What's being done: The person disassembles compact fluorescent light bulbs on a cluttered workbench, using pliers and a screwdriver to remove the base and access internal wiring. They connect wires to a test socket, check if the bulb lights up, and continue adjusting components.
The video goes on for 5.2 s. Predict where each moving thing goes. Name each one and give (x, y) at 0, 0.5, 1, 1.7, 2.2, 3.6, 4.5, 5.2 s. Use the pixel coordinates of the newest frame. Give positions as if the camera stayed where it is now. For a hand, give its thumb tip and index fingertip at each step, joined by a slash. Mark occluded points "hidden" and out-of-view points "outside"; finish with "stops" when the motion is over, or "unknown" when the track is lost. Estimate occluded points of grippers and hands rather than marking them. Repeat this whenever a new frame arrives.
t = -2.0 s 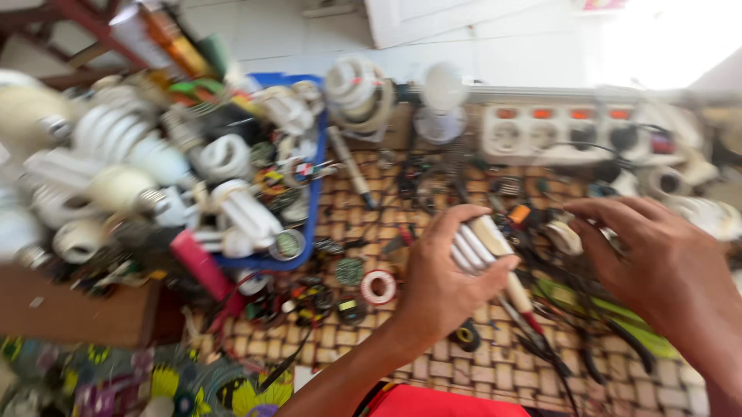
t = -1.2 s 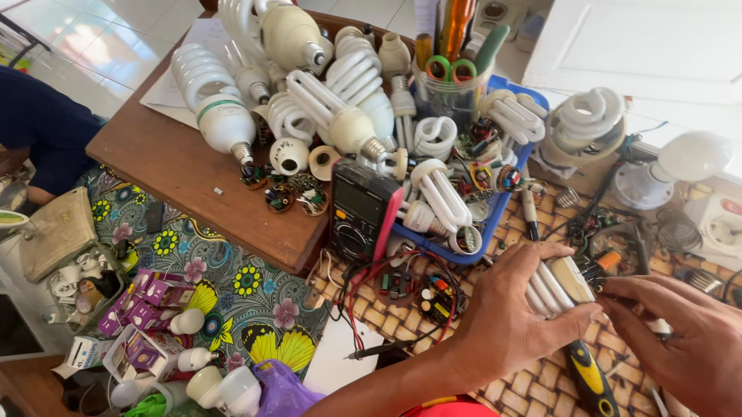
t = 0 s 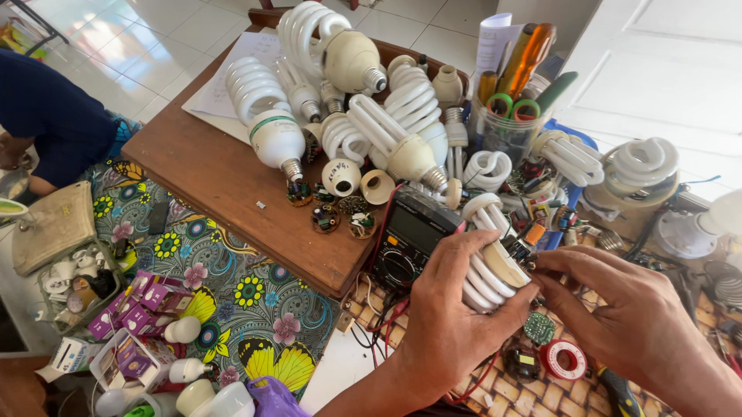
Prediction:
opened spiral CFL bulb with exposed circuit board: (496, 273) (442, 124) (407, 61) (403, 60) (399, 60) (400, 92) (720, 250) outside
beige plastic bulb base housing: hidden hidden hidden (444, 77) (445, 17) hidden hidden hidden
left hand: (535, 287)/(496, 235) (477, 137)/(439, 90) (435, 57)/(400, 40) (430, 65)/(397, 44) (425, 69)/(392, 37) (432, 105)/(399, 61) outside/(729, 219) outside
right hand: (542, 288)/(537, 266) (493, 120)/(484, 118) (472, 58)/(475, 72) (450, 48)/(456, 60) (466, 3)/(464, 5) (481, 87)/(486, 86) outside outside

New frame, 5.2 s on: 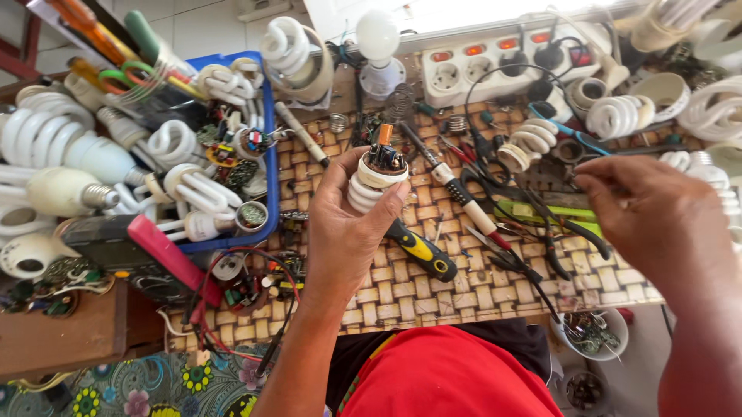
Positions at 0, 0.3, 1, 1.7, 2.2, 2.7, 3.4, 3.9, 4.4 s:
opened spiral CFL bulb with exposed circuit board: (378, 178) (411, 174) (463, 192) (448, 214) (459, 234) (477, 247) (462, 246) (447, 242) (450, 241)
black test lead with plug and red alligator clips: (459, 154) (459, 154) (483, 175) (499, 208) (500, 212) (512, 217) (513, 207) (503, 214) (499, 219)
left hand: (405, 189)/(380, 154) (437, 186)/(415, 149) (476, 203)/(473, 173) (475, 230)/(461, 190) (487, 252)/(480, 202) (502, 272)/(505, 225) (487, 269)/(490, 228) (451, 248)/(455, 214) (446, 239)/(461, 213)
right hand: (583, 185)/(582, 168) (496, 213)/(504, 199) (510, 215)/(507, 202) (500, 212)/(499, 194) (506, 206)/(493, 208) (499, 217)/(496, 219) (498, 200)/(502, 215) (506, 212)/(495, 186) (500, 219)/(493, 214)

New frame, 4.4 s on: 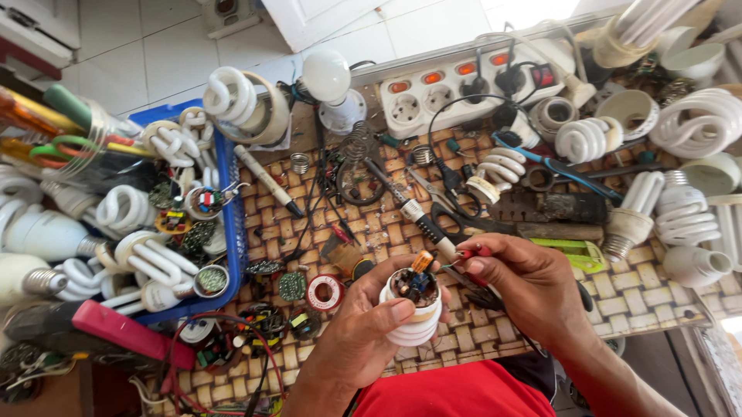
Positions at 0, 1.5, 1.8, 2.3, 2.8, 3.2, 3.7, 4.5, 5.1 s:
opened spiral CFL bulb with exposed circuit board: (412, 303) (409, 303) (409, 303) (406, 300) (400, 291) (407, 295) (413, 292) (419, 286) (422, 236)
black test lead with plug and red alligator clips: (473, 254) (469, 265) (464, 266) (466, 261) (454, 272) (460, 274) (463, 269) (462, 272) (451, 203)
left hand: (404, 308)/(425, 265) (408, 308)/(427, 267) (408, 307)/(425, 266) (410, 304)/(422, 261) (434, 309)/(422, 261) (444, 314)/(430, 267) (443, 308)/(432, 262) (448, 306)/(437, 253) (442, 250)/(422, 208)
right hand: (470, 263)/(462, 257) (467, 270)/(458, 259) (468, 271)/(459, 264) (462, 268)/(449, 256) (454, 275)/(446, 254) (458, 280)/(442, 264) (470, 274)/(457, 260) (462, 285)/(452, 260) (443, 169)/(451, 170)

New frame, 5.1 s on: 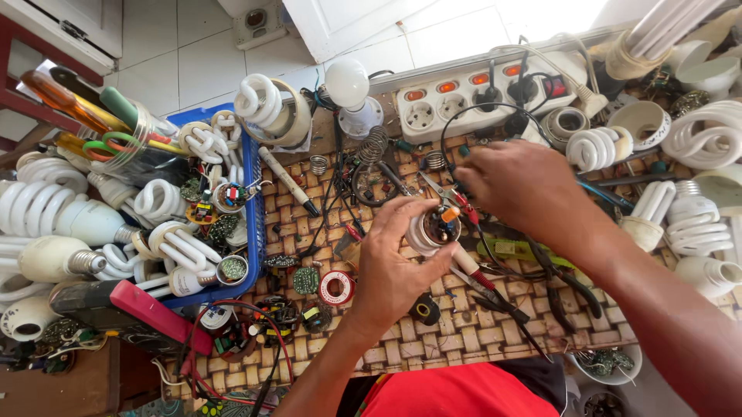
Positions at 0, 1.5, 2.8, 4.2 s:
opened spiral CFL bulb with exposed circuit board: (434, 229) (461, 168) stops
black test lead with plug and red alligator clips: (464, 204) (489, 166) (501, 168) (499, 170)
left hand: (453, 246)/(435, 205) (476, 183)/(455, 143) (391, 246)/(384, 228) (403, 235)/(398, 218)
right hand: (456, 170)/(465, 173) (486, 70)/(484, 65) (452, 96)/(454, 88) (465, 104)/(462, 100)

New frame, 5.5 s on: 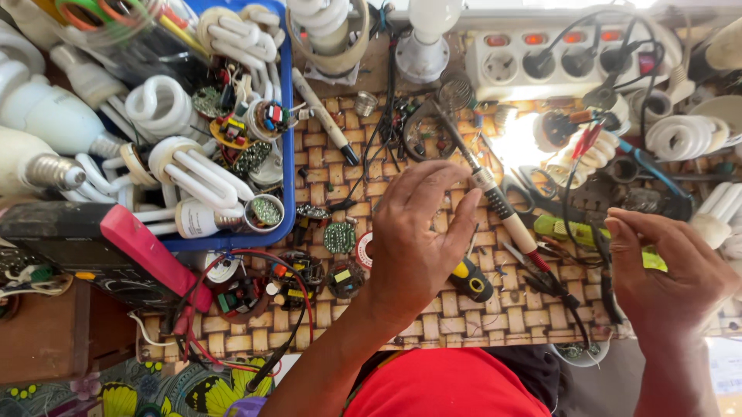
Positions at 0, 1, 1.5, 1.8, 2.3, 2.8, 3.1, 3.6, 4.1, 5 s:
red solder wire spool: (365, 250) (365, 250) (365, 250) (365, 250) (380, 245) (397, 252) (394, 242) (423, 300) (420, 284) (390, 296)
left hand: (476, 191)/(469, 174) (440, 176)/(435, 157) (403, 208)/(402, 191) (390, 248)/(382, 233) (400, 252)/(378, 224) (426, 275)/(393, 229) (414, 272)/(382, 226) (434, 340)/(420, 274) (416, 322)/(404, 266) (393, 327)/(379, 269)
right hand: (619, 213)/(617, 215) (484, 246)/(485, 245) (453, 293)/(468, 252) (442, 285)/(455, 243) (429, 279)/(429, 244) (440, 259)/(430, 250) (450, 275)/(426, 280) (448, 250)/(429, 239) (433, 295)/(419, 287) (432, 287)/(425, 294)

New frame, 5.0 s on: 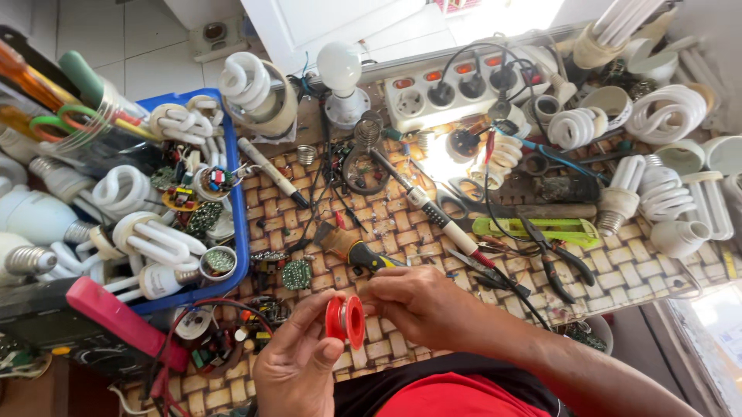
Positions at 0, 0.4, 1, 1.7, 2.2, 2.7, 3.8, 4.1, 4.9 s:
red solder wire spool: (344, 321) (347, 328) (328, 290) stops
small white spiral CFL bulb with screw base: (663, 189) (663, 189) (663, 189) (663, 189) (608, 247) (432, 292) (344, 298) (348, 295) (408, 262)
left hand: (336, 343)/(326, 297) (360, 343)/(336, 304) (371, 288)/(339, 263) (654, 250)/(642, 225) (628, 262)/(593, 220) (451, 299)/(436, 262) (362, 290)/(353, 267) (369, 287)/(359, 263) (439, 257)/(428, 232)
right hand: (369, 302)/(366, 309) (370, 310)/(362, 300) (546, 247)/(551, 235) (668, 205)/(713, 187) (646, 281)/(643, 233) (456, 327)/(451, 275) (442, 246)/(444, 227) (434, 251)/(437, 228) (524, 252)/(533, 236)

